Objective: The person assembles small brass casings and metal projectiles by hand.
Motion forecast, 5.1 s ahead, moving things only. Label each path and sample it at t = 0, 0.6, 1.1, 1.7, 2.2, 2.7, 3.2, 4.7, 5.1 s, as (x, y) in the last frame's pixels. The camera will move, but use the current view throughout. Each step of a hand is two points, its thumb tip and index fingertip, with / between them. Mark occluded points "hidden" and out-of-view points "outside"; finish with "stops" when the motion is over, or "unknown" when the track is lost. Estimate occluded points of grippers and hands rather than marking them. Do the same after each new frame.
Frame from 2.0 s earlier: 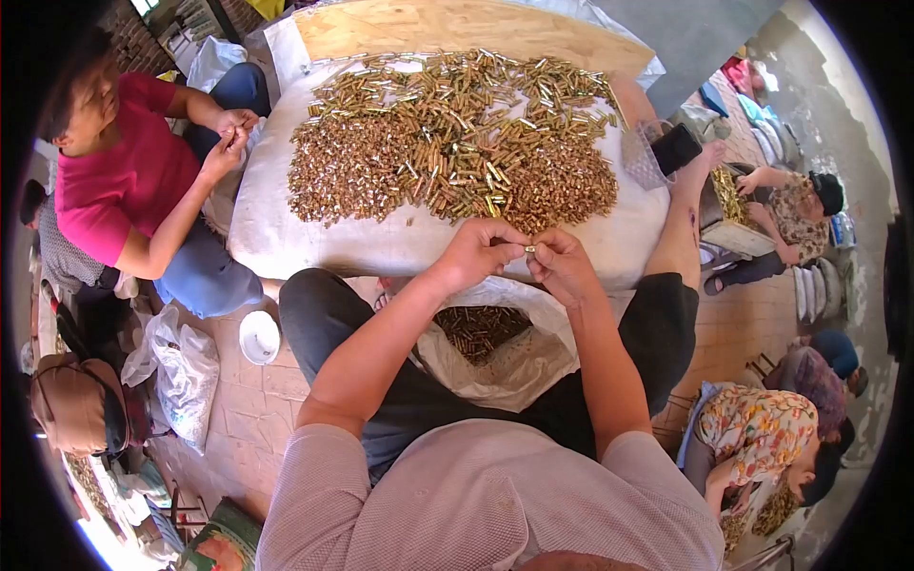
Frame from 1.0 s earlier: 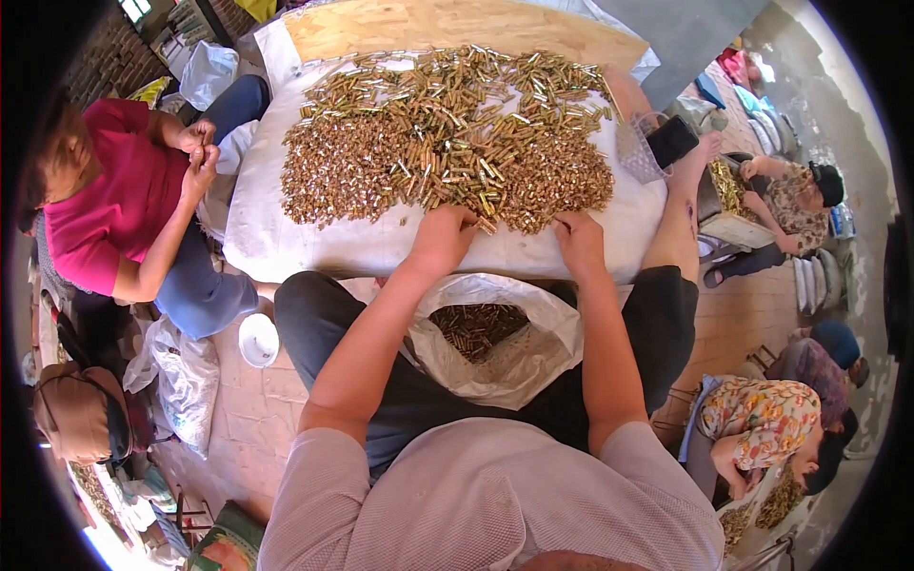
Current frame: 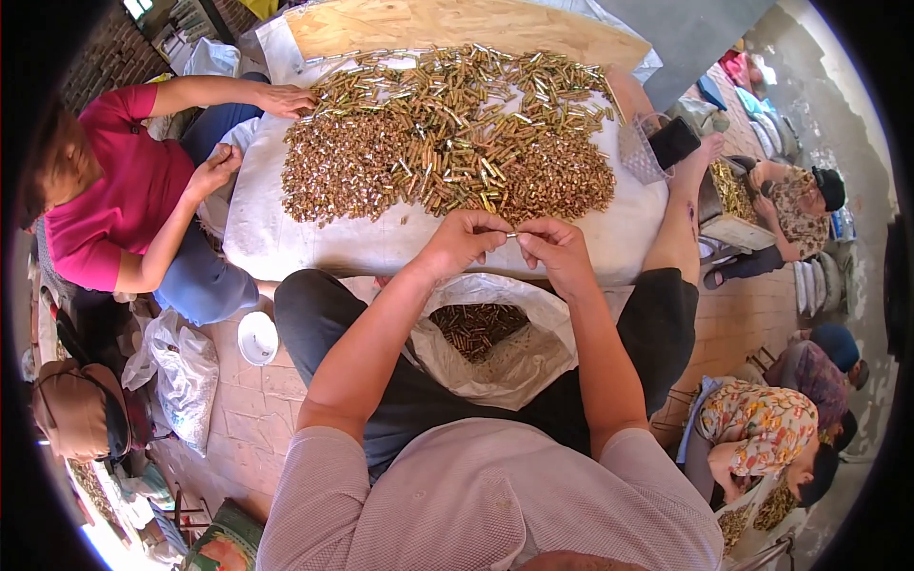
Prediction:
brass casing: (510, 234) (518, 240) (486, 307) hidden hidden hidden hidden hidden hidden
left hand: (503, 238)/(508, 234) (509, 242)/(513, 236) (483, 230)/(486, 224) (476, 235)/(477, 232) (498, 241)/(501, 235) (504, 242)/(508, 235) (506, 240)/(510, 236) (498, 229)/(499, 220) (509, 234)/(510, 226)
right hand: (524, 236)/(522, 230) (528, 235)/(525, 234) (505, 282)/(506, 283) (541, 236)/(542, 230) (528, 237)/(527, 231) (529, 238)/(526, 232) (530, 239)/(527, 235) (545, 230)/(544, 225) (531, 233)/(529, 227)

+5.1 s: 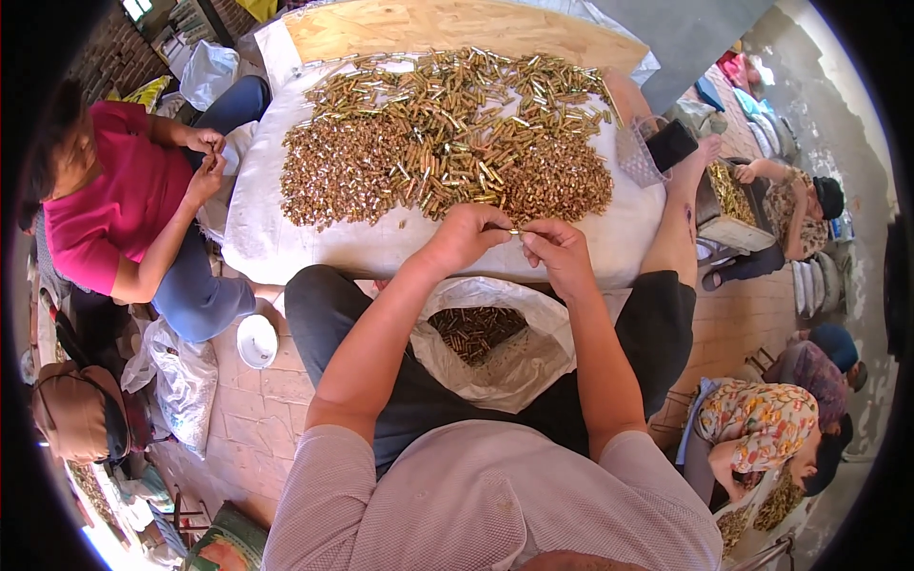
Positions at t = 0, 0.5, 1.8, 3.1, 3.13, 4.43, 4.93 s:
brass casing: (514, 231) (516, 235) (501, 297) hidden hidden hidden hidden
brass casing: hidden hidden hidden (511, 224) (513, 225) (531, 235) hidden
left hand: (506, 238)/(507, 230) (511, 240)/(512, 235) (497, 225)/(494, 220) (511, 220)/(512, 211) (511, 220)/(513, 212) (518, 225)/(517, 223) (491, 229)/(488, 221)
right hand: (528, 236)/(526, 230) (528, 240)/(526, 233) (519, 283)/(517, 283) (533, 231)/(531, 230) (534, 230)/(531, 230) (541, 226)/(536, 230) (519, 254)/(520, 252)

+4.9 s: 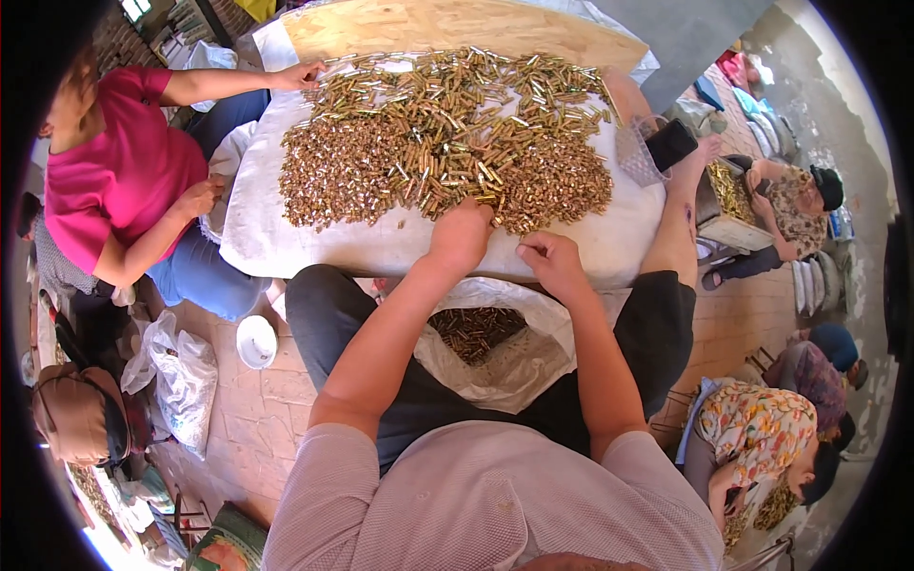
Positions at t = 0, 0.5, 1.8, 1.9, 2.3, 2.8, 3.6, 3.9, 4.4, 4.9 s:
left hand: (490, 229)/(487, 222) (477, 240)/(477, 238) (508, 240)/(514, 235) (509, 240)/(515, 236) (517, 240)/(522, 239) (489, 221)/(488, 219) (494, 220)/(491, 216) (513, 221)/(515, 214) (508, 208)/(509, 202) (513, 215)/(513, 212)
right hand: (518, 255)/(520, 253) (524, 244)/(523, 238) (526, 241)/(524, 239) (529, 239)/(526, 238) (537, 234)/(531, 236) (517, 268)/(517, 270) (527, 237)/(529, 233) (534, 228)/(533, 225) stops

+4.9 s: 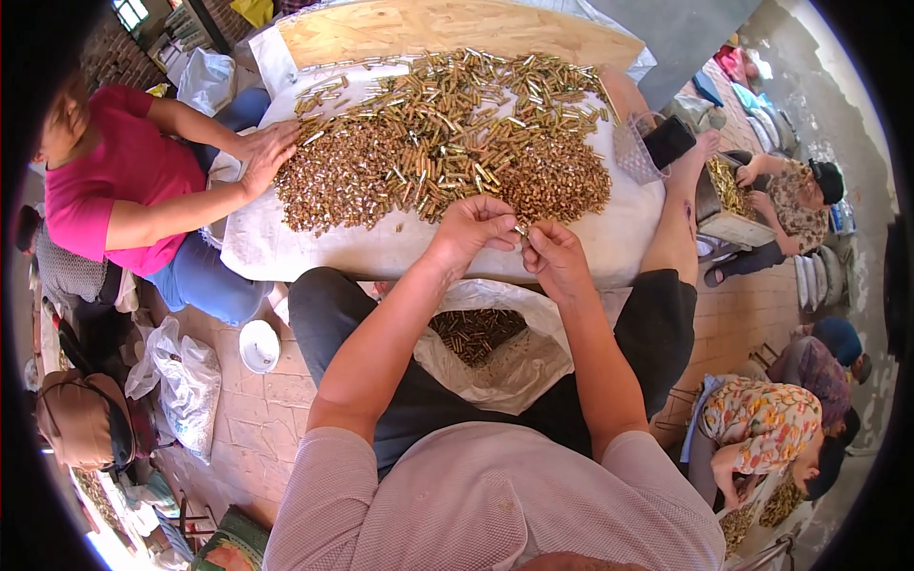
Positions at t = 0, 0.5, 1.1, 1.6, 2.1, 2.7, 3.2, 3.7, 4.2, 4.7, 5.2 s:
brass casing: hidden hidden hidden hidden hidden (515, 228) (518, 231) (525, 234) (493, 277) hidden hidden
left hand: (511, 216)/(511, 213) (514, 221)/(511, 215) (509, 211)/(510, 210) (473, 232)/(473, 228) (479, 228)/(480, 219) (504, 215)/(507, 213) (509, 220)/(511, 219) (514, 224)/(515, 225) (476, 209)/(475, 203) (477, 217)/(474, 207) (500, 216)/(505, 201)
right hand: (535, 228)/(531, 229) (536, 227)/(532, 228) (547, 227)/(541, 228) (552, 238)/(552, 235) (549, 227)/(553, 224) (532, 226)/(526, 225) (536, 225)/(532, 227) (539, 226)/(534, 228) (509, 271)/(510, 273) (537, 236)/(539, 227) (535, 236)/(538, 233)

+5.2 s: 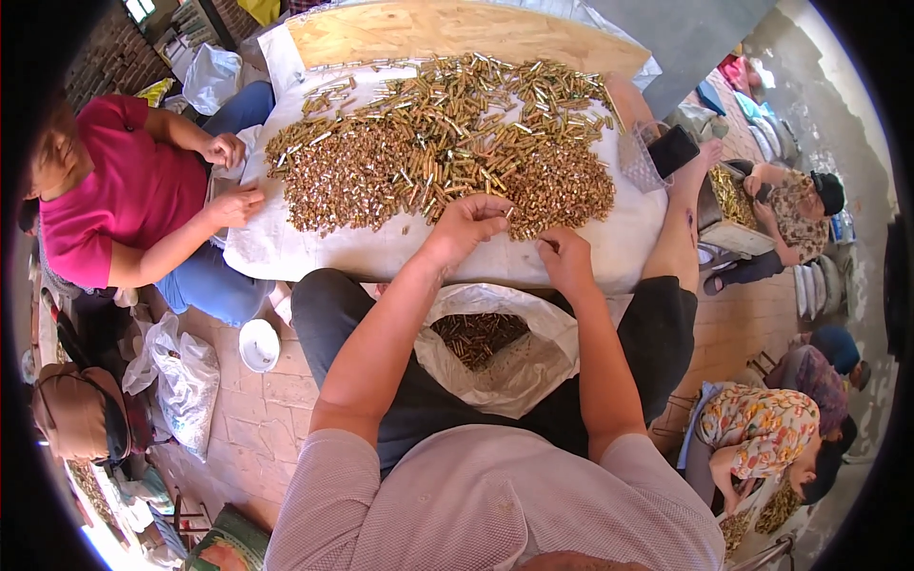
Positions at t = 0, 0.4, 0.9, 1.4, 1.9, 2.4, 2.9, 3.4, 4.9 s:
brass casing: (508, 214) (510, 222) (521, 235) (522, 237) (532, 240) (535, 239) (484, 317) hidden hidden
left hand: (505, 220)/(509, 206) (510, 220)/(512, 207) (515, 225)/(514, 220) (515, 226)/(514, 225) (522, 231)/(521, 231) (525, 230)/(525, 230) (486, 202)/(487, 195) (487, 216)/(490, 207) (527, 238)/(530, 236)
right hand: (538, 241)/(542, 238) (532, 235)/(531, 235) (534, 234)/(532, 233) (535, 237)/(532, 235) (540, 241)/(539, 240) (548, 236)/(540, 235) (496, 295)/(492, 293) (546, 236)/(547, 228) (545, 230)/(543, 235)

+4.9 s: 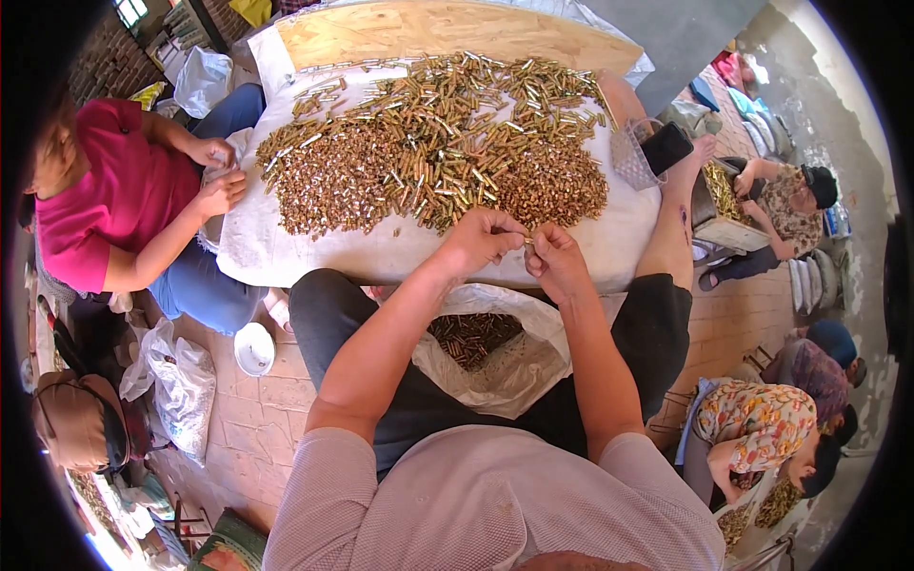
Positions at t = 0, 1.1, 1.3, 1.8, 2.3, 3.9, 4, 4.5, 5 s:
left hand: (520, 240)/(524, 237) (490, 220)/(489, 216) (504, 227)/(499, 221) (516, 236)/(514, 232) (513, 238)/(515, 233) (477, 207)/(473, 202) (483, 211)/(478, 206) (513, 237)/(513, 231) (517, 239)/(516, 236)

